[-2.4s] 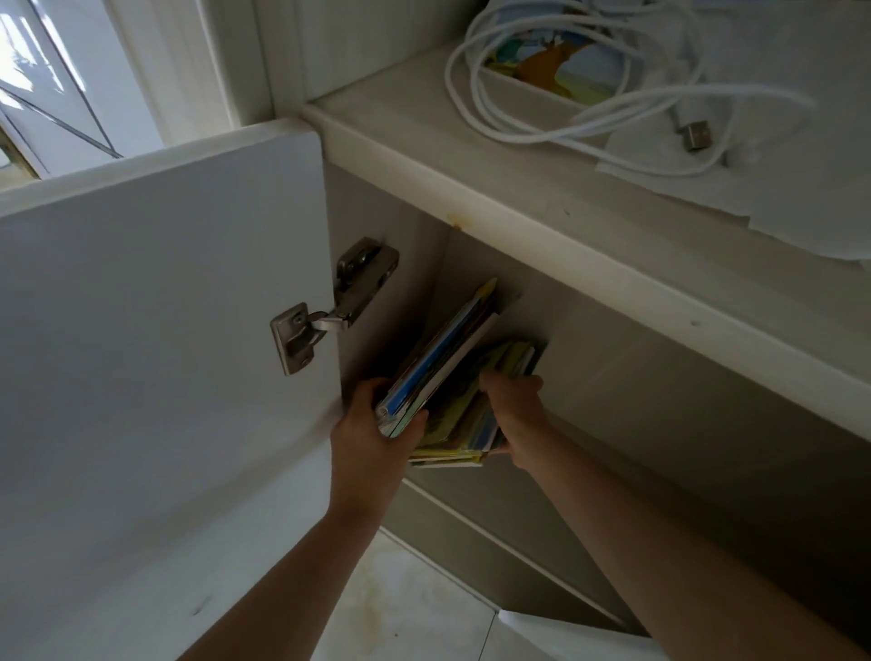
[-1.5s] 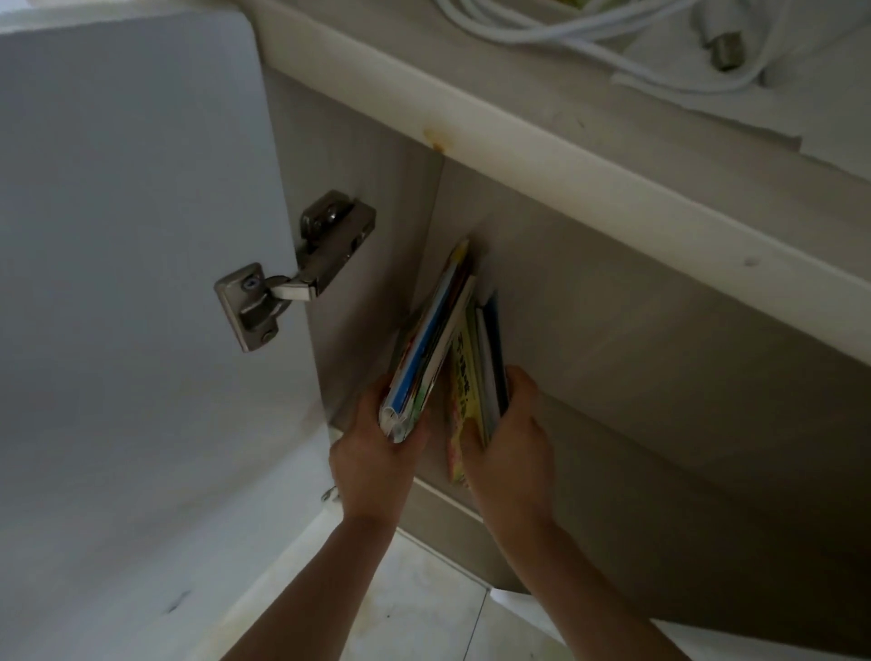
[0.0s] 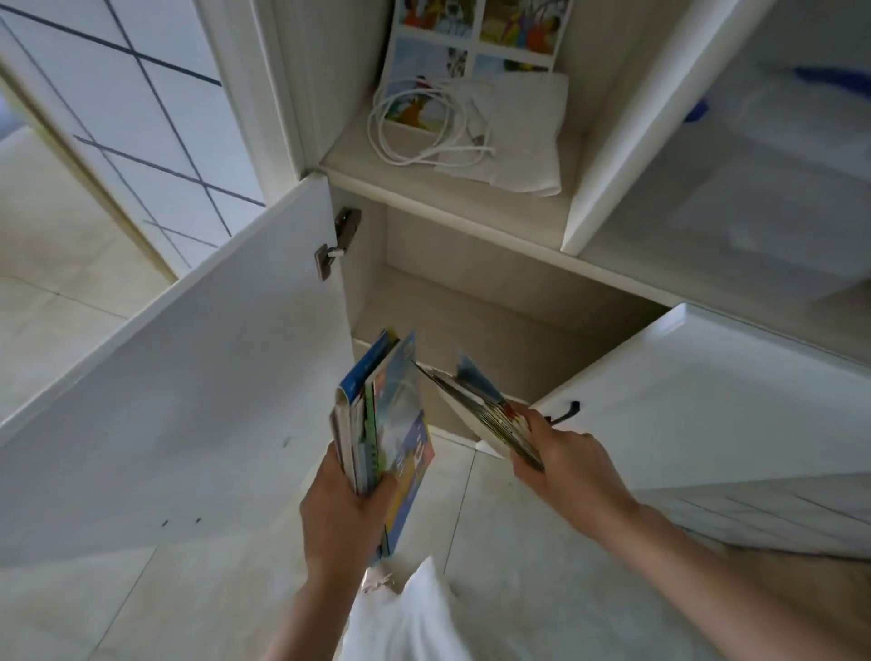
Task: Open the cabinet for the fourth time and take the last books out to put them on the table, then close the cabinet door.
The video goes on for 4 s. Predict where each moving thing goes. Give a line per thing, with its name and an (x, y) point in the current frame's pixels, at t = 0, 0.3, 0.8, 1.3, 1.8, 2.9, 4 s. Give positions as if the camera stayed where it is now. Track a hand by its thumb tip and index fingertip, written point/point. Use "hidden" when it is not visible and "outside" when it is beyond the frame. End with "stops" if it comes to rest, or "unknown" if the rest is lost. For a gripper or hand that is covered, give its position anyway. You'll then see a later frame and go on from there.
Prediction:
bundle of picture books with blue seaside cover: (384, 436) (374, 496) outside outside hidden hidden hidden
bundle of picture books with yellow and light blue covers: (483, 409) (477, 460) outside outside hidden hidden hidden
left hand: (395, 465)/(364, 446) (408, 559)/(367, 533) outside unknown
right hand: (502, 447)/(508, 403) (514, 509)/(512, 460) outside outside unknown

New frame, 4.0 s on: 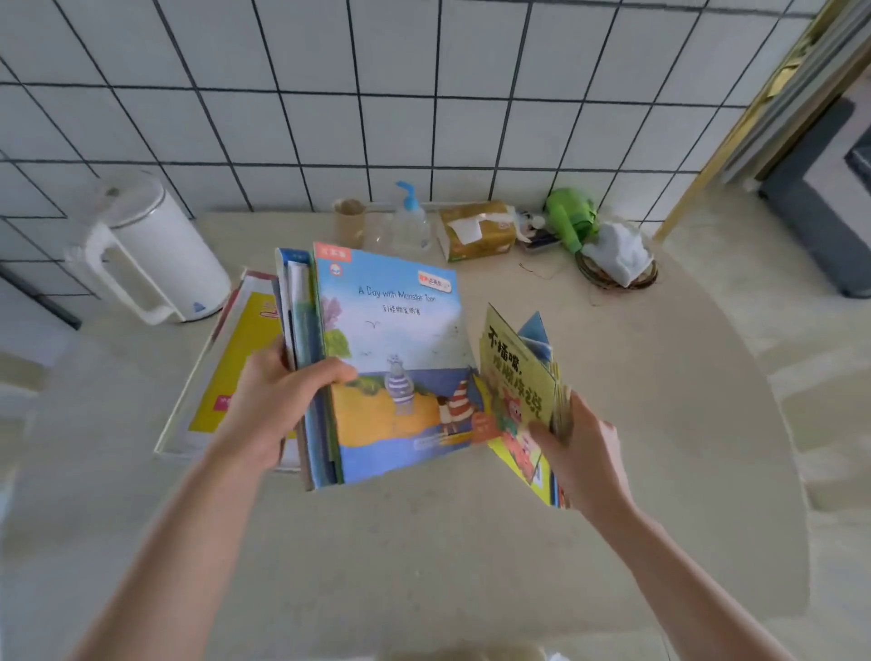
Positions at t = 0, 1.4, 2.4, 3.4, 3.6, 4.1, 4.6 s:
bundle of picture books with blue seaside cover: (385, 361) (290, 363) (244, 361) stops
bundle of picture books with yellow and light blue covers: (524, 402) (461, 398) (476, 422) (458, 438) (452, 440) (448, 441) (457, 442)
left hand: (359, 373)/(343, 350) (267, 333)/(269, 297) (510, 501)/(461, 417) (455, 500)/(448, 432) (433, 491)/(433, 434) (429, 485)/(403, 452) (430, 496)/(416, 446)
right hand: (535, 431)/(550, 422) (476, 422)/(485, 411) (476, 500)/(488, 440) (472, 447)/(485, 389) (478, 417)/(489, 358) (487, 426)/(489, 404) (507, 435)/(497, 408)

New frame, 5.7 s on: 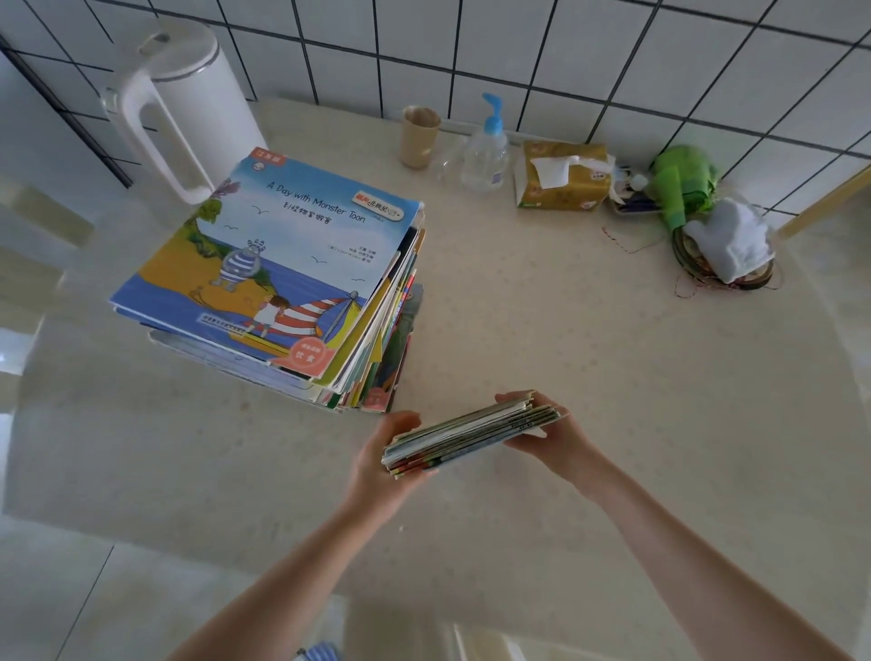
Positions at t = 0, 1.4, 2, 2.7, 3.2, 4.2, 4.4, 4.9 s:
bundle of picture books with yellow and light blue covers: (470, 433) (374, 307) (265, 244) (258, 245) (253, 250) (237, 250) (237, 250) hidden
left hand: (436, 470)/(421, 425) (281, 342)/(302, 270) (216, 214)/(213, 204) (209, 210)/(208, 209) (199, 216)/(199, 187) (306, 445)/(332, 430) outside outside
right hand: (503, 440)/(501, 404) (444, 330)/(455, 278) (304, 248)/(326, 245) (291, 242)/(353, 244) (294, 256)/(347, 216) (453, 596)/(480, 549) outside outside

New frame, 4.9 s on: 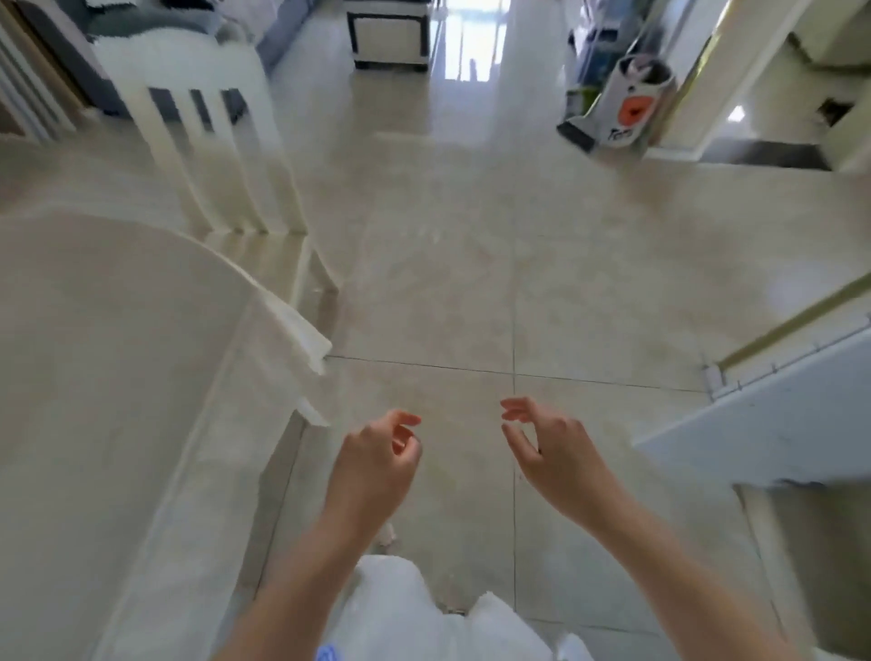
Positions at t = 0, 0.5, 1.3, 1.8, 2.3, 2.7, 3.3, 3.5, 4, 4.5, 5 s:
white left-hinged cabinet door: (783, 423) (783, 423) (783, 423) outside outside outside outside outside outside outside outside
left hand: (413, 438)/(422, 424) (626, 334)/(654, 326) outside outside outside outside outside outside outside outside outside
right hand: (506, 425)/(500, 406) (736, 364)/(731, 358) outside outside outside outside outside outside outside outside outside

